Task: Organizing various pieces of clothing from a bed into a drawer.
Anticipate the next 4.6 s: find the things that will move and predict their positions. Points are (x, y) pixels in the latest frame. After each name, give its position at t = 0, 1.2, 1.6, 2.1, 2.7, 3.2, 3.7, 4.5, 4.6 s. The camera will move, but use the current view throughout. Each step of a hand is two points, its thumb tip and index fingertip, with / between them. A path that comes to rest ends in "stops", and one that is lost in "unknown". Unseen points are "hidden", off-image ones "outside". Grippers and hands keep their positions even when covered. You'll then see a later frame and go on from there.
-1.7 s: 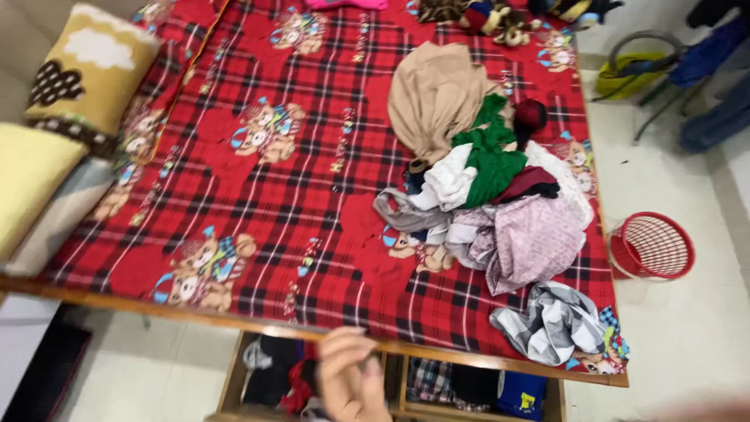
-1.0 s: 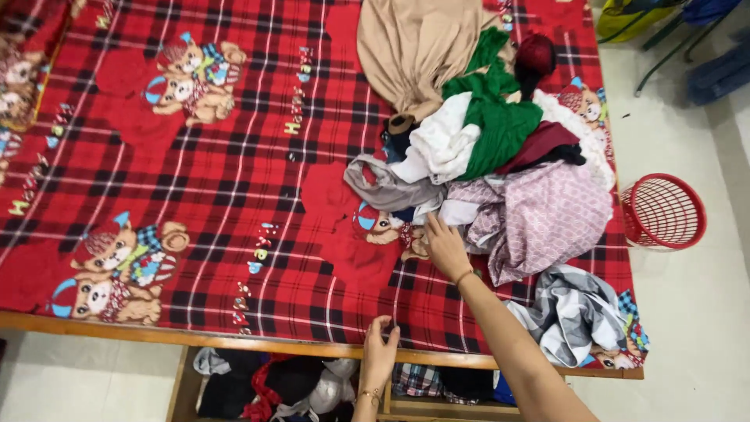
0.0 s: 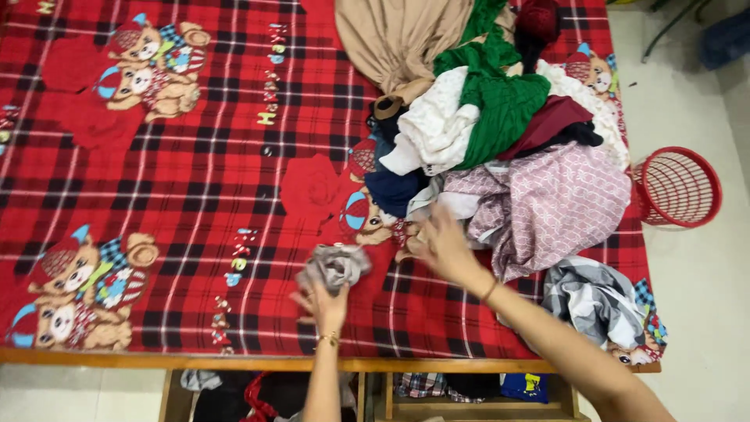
gray-beige underwear: (334, 267) (315, 274) (307, 272) (264, 270) (271, 367) (248, 401) outside stops
white knit garment: (435, 124) (185, 90) (170, 140) stops
green garment: (495, 94) (290, 96) (270, 140) stops
navy boxer briefs: (394, 188) (394, 188) (384, 198) (346, 316) (439, 213) (404, 253) (382, 317) outside outside
teal boxer briefs with black lettered waistband: hidden hidden hidden (321, 282) (388, 176) (390, 198) stops
black shorts: hidden (399, 113) (406, 130) (355, 241) (410, 203) stops
left hand: (349, 286)/(311, 273) (352, 306)/(312, 299) (345, 305)/(307, 298) (321, 288)/(292, 275) (315, 352)/(303, 339) (313, 322)/(303, 304) (365, 345)/(366, 325) (328, 405)/(328, 391) (314, 391)/(317, 382)
right hand: (414, 250)/(414, 218) (279, 142)/(290, 87) (397, 180)/(384, 162) (357, 306)/(346, 284) (480, 222)/(490, 204) (425, 232)/(437, 204) (382, 373)/(381, 356) outside/(426, 398) (441, 416)/(437, 393)

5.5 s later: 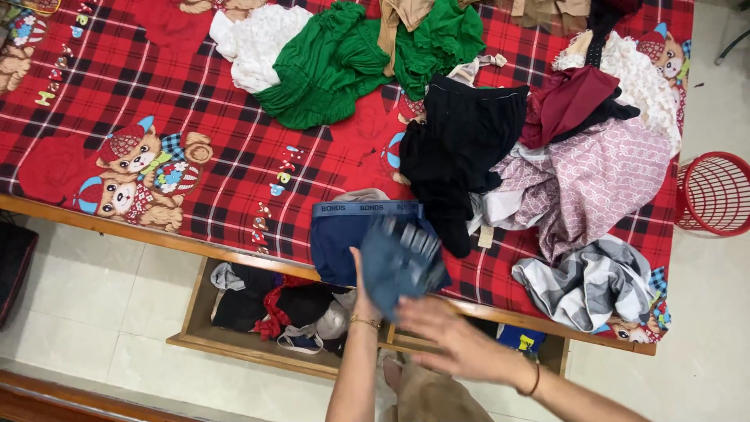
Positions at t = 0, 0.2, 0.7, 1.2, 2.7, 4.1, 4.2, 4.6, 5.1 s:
navy boxer briefs: (346, 238) (346, 238) (346, 238) (346, 238) hidden (269, 364) (254, 376) (198, 420) (197, 416)
teal boxer briefs with black lettered waistband: (398, 260) (387, 282) (395, 257) (428, 308) (376, 252) (305, 346) (292, 359) (232, 409) outside
left hand: (350, 248)/(386, 240) (343, 255)/(385, 244) (363, 270)/(356, 259) (402, 310)/(396, 291) (335, 231)/(313, 219) (310, 361)/(309, 339) (307, 372)/(313, 354) (245, 411)/(259, 408) outside/(261, 415)
right hand: (417, 346)/(404, 309) (432, 294)/(430, 273) (445, 270)/(446, 249) (469, 314)/(477, 303) (412, 227)/(407, 200) (311, 344)/(305, 328) (296, 359)/(290, 352) (281, 368)/(280, 365) (300, 360)/(291, 345)

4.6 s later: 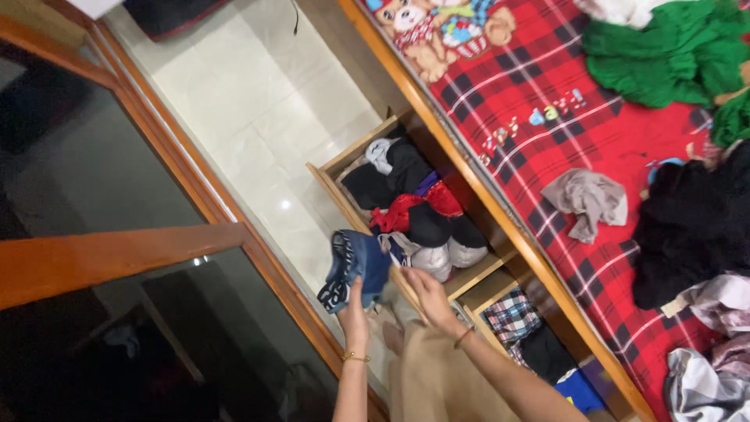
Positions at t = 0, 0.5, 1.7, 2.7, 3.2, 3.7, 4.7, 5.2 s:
gray-beige underwear: (586, 200) (586, 200) (586, 200) (586, 200) (586, 200) (586, 200) (586, 200) (565, 197)
navy boxer briefs: (370, 264) (352, 258) (369, 247) (387, 239) (389, 221) (402, 179) (415, 181) (415, 181)
teal boxer briefs with black lettered waistband: (343, 272) (333, 293) (359, 280) (380, 262) (379, 215) (415, 161) (398, 160) (398, 160)
wooden drawer of underwear: (404, 217) (391, 212) (389, 224) stops
left hand: (358, 283)/(360, 290) (347, 300)/(345, 295) (374, 295)/(365, 290) (395, 281)/(385, 272) (390, 265)/(370, 254) (391, 263)/(379, 254) (391, 270)/(385, 263) (434, 306)/(430, 298)
right hand: (412, 276)/(402, 272) (383, 278)/(382, 260) (418, 253)/(414, 246) (420, 235)/(415, 206) (405, 228)/(398, 211) (443, 194)/(437, 194) (405, 210)/(406, 192) (558, 217)/(563, 209)

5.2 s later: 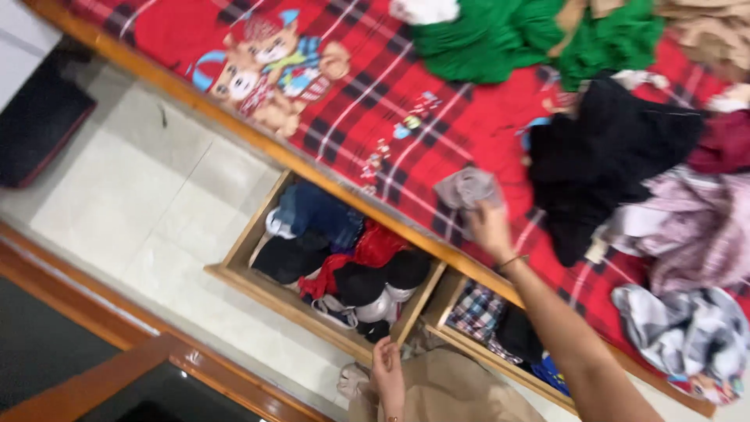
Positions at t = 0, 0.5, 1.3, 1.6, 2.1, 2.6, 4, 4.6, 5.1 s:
gray-beige underwear: (469, 191) (489, 277) (465, 211) (458, 211) (474, 207) stops
maroon underwear: (723, 141) (723, 141) (705, 170) (571, 220) (576, 261) (543, 270) (655, 299) (648, 325) (583, 280)
black underwear: hidden outside outside (725, 218) (680, 268) (677, 334) outside stops
left hand: (394, 345)/(389, 337) (474, 269)/(474, 258) (491, 249)/(459, 206) (480, 239)/(453, 207) (484, 219)/(462, 188) (598, 295)/(587, 293) outside outside (675, 245)/(678, 238)
right hand: (469, 213)/(471, 203) (517, 327)/(522, 300) outside (713, 242)/(711, 221) (672, 277)/(634, 262) (652, 338)/(636, 314) outside outside outside

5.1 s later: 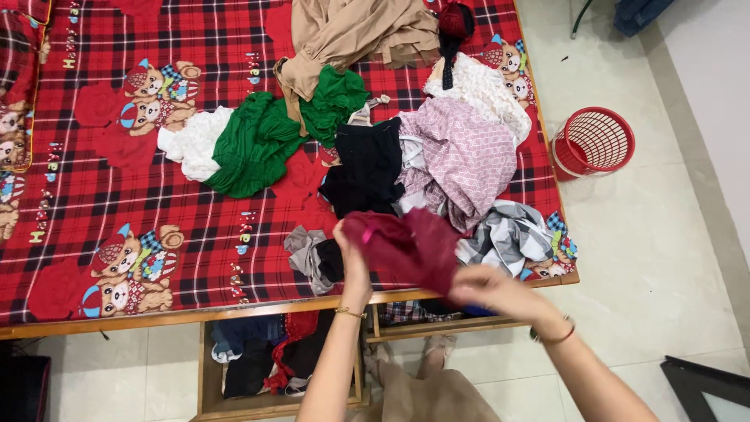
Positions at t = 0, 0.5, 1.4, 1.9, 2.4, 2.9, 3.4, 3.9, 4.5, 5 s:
maroon underwear: (404, 246) (376, 261) (411, 244) (411, 230) (388, 242) (386, 222) (383, 264) (390, 264) (367, 245) (367, 245)
black underwear: (330, 259) (330, 259) (330, 259) (330, 259) (330, 259) (330, 259) (330, 259) (330, 259) (332, 240) (316, 225)
left hand: (353, 233)/(363, 222) (354, 233)/(377, 208) (391, 251)/(404, 254) (390, 239)/(395, 233) (420, 254)/(419, 248) (373, 269)/(364, 265) (351, 295)/(345, 288) (352, 285)/(352, 269) (342, 274)/(313, 273) (322, 256)/(322, 251)
right hand: (460, 284)/(455, 282) (415, 272)/(428, 245) (455, 237)/(428, 221) (470, 250)/(470, 225) (427, 251)/(419, 226) (478, 211)/(476, 218) (460, 262)/(459, 253) (439, 267)/(445, 265) (417, 296)/(414, 273) (385, 283)/(383, 270)

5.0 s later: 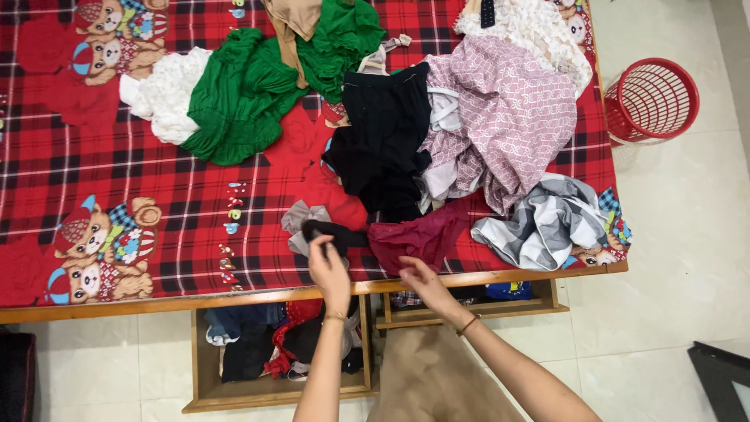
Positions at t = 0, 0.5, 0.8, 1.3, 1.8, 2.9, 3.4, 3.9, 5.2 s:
gray-beige underwear: (300, 224) (300, 224) (300, 224) (300, 224) (300, 224) (300, 224) (335, 248) (446, 293) (412, 247)
black underwear: (332, 234) (412, 263) (435, 267) (437, 254) (464, 260) (427, 235) (427, 235) (427, 235) hidden
left hand: (331, 246)/(332, 240) (370, 298)/(367, 292) (378, 284)/(382, 276) (368, 262)/(364, 258) (425, 271)/(425, 256) (358, 250)/(348, 238) (373, 275)/(361, 265) (432, 308)/(419, 279) (405, 262)/(405, 262)
right hand: (403, 275)/(400, 258) (452, 236)/(417, 243) (467, 241)/(433, 245) (483, 238)/(462, 231) (474, 253)/(459, 250) (465, 238)/(462, 231) (419, 308)/(423, 275) (446, 271)/(434, 266) (429, 270)/(435, 253)

